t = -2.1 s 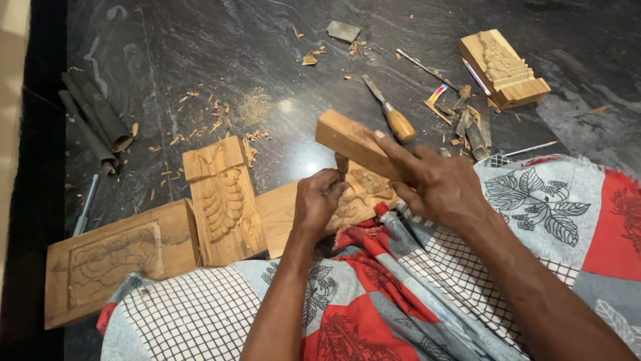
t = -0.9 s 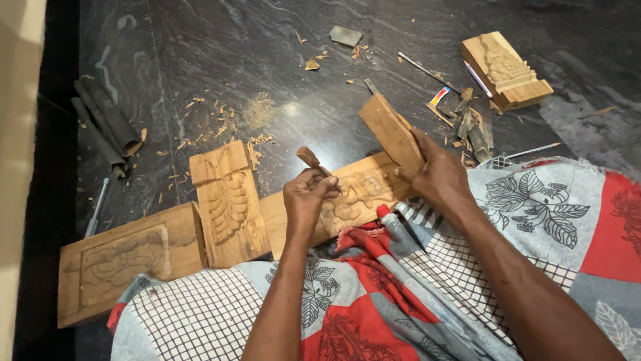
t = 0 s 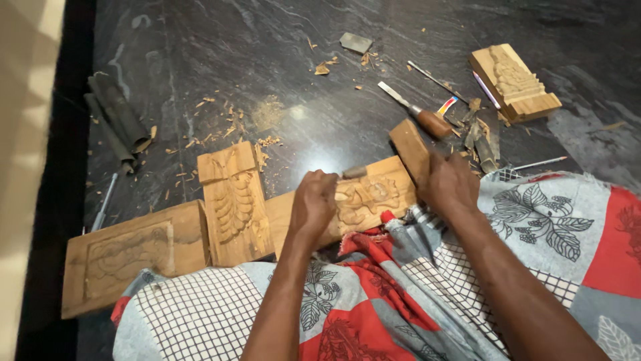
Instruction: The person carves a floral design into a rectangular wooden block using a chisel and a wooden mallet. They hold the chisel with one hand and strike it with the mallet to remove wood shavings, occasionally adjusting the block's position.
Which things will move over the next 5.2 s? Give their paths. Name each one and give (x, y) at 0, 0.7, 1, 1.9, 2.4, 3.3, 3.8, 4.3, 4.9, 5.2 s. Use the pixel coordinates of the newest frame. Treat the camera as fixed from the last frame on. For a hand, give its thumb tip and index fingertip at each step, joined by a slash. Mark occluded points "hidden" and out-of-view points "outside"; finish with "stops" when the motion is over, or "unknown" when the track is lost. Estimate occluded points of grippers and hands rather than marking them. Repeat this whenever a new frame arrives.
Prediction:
small carving chisel: (340, 175) (372, 203) (373, 204) (370, 200) (376, 197) (369, 188) (369, 197) (375, 196) (367, 195) (364, 193)
left hand: (328, 184)/(335, 183) (359, 236)/(319, 175) (358, 235)/(321, 181) (358, 236)/(315, 179) stops
right hand: (418, 181)/(434, 146) (378, 205)/(373, 200) (385, 214)/(362, 201) (373, 202)/(366, 202) (382, 193)/(373, 194) (372, 188)/(367, 189) (368, 198)/(371, 196) (370, 200)/(372, 204) (369, 194)/(368, 194) (364, 192)/(363, 193)

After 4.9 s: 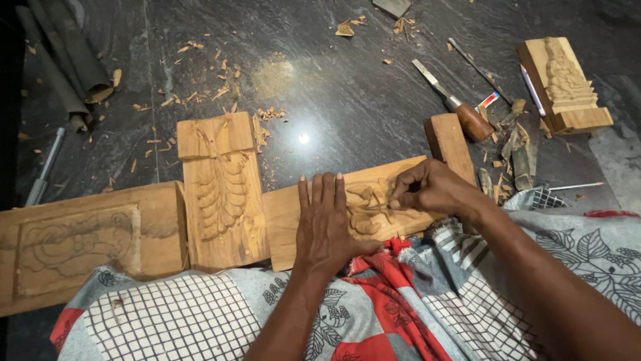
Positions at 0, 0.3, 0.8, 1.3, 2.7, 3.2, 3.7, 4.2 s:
right hand: (395, 205)/(393, 204) (391, 202)/(389, 203) (400, 203)/(400, 210) (395, 209)/(399, 211) (403, 220)/(397, 212) (404, 210)/(400, 204) (400, 203)/(396, 199) (403, 201)/(397, 198)

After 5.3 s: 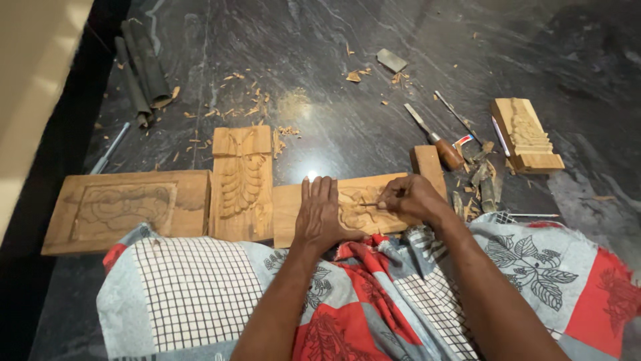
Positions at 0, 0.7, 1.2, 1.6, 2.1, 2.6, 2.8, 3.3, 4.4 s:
small carving chisel: (381, 205) (383, 202) (379, 207) (380, 204) (377, 207) (377, 205) (380, 208) (390, 199) (369, 214)
right hand: (382, 205)/(384, 205) (390, 202)/(379, 198) (385, 212)/(381, 206) (388, 206)/(381, 204) (384, 211)/(377, 208) (385, 212)/(377, 207) (381, 213)/(383, 207) (390, 204)/(390, 196) (364, 231)/(370, 217)

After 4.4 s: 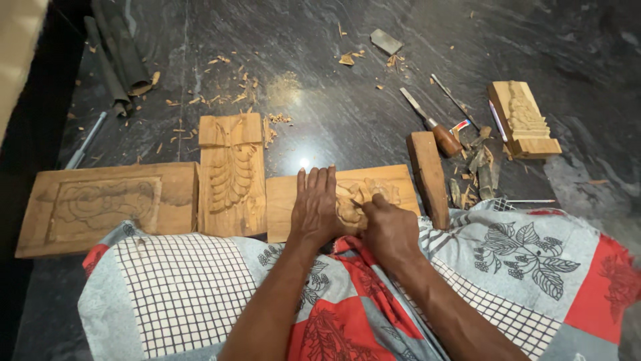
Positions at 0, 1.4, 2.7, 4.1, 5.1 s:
small carving chisel: (366, 208) (382, 199) (379, 180) (398, 182) hidden
rectangular wooden block with floral carving: (343, 203) (351, 195) (344, 187) (346, 184) (363, 172)
left hand: (366, 231)/(329, 163) (360, 235)/(327, 171) (369, 222)/(309, 177) (368, 224)/(310, 173) (357, 203)/(371, 164)
right hand: (360, 225)/(366, 211) (385, 203)/(383, 195) (384, 182)/(374, 176) (395, 186)/(393, 182) (417, 153)/(405, 167)

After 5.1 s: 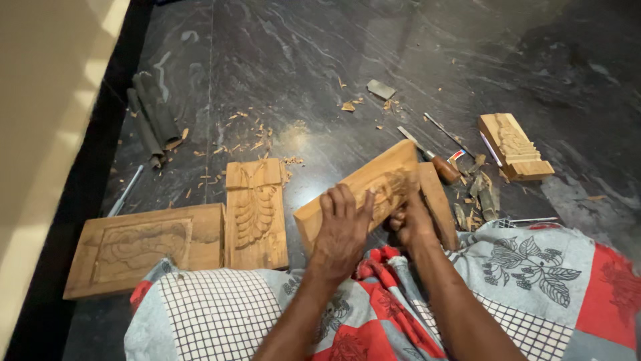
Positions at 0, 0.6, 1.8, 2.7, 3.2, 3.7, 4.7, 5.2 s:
small carving chisel: hidden hidden (350, 200) (322, 220) (309, 224) (301, 216) (312, 221) (308, 218)
rectangular wooden block with floral carving: (361, 199) (390, 193) (297, 195) (285, 202) stops
left hand: (357, 225)/(366, 187) (339, 204)/(349, 175) (264, 175)/(268, 167) (254, 173)/(250, 163) (253, 172)/(251, 166) (256, 177)/(254, 169) stops
right hand: (408, 179)/(398, 194) (424, 184)/(427, 173) (357, 202)/(339, 213) (325, 227)/(321, 216) (311, 236)/(303, 219) (307, 234)/(297, 221) (320, 236)/(309, 222) (310, 241)/(306, 225)

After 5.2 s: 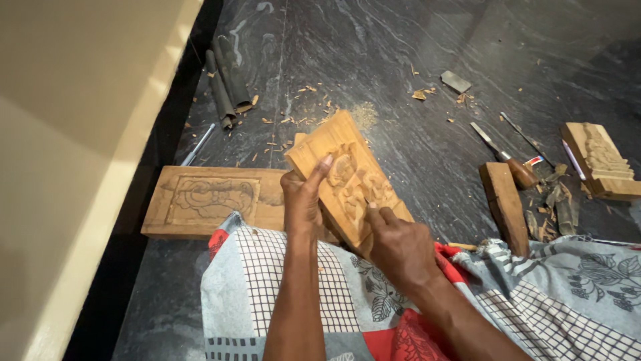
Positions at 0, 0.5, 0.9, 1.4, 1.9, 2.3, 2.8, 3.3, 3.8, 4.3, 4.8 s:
small carving chisel: (374, 209) (389, 209) (389, 226) (389, 228) (383, 228) (379, 230) (388, 215) (380, 231) (378, 229) (375, 215) (383, 230)
rectangular wooden block with floral carving: (353, 190) (349, 191) (357, 191) (360, 198) stops
left hand: (328, 162)/(325, 155) (324, 163)/(320, 154) (321, 166)/(320, 157) (312, 162)/(308, 159) (313, 162)/(308, 161) (318, 165)/(310, 160) (320, 165)/(311, 161) (313, 165)/(308, 160) (316, 167)/(312, 163) stops
right hand: (373, 233)/(371, 216) (390, 220)/(387, 206) (390, 234)/(389, 222) (392, 248)/(386, 222) (388, 247)/(381, 222) (383, 246)/(376, 226) (387, 219)/(384, 206) (383, 242)/(377, 220) (382, 240)/(376, 220) (377, 227)/(373, 211) (385, 241)/(381, 222)

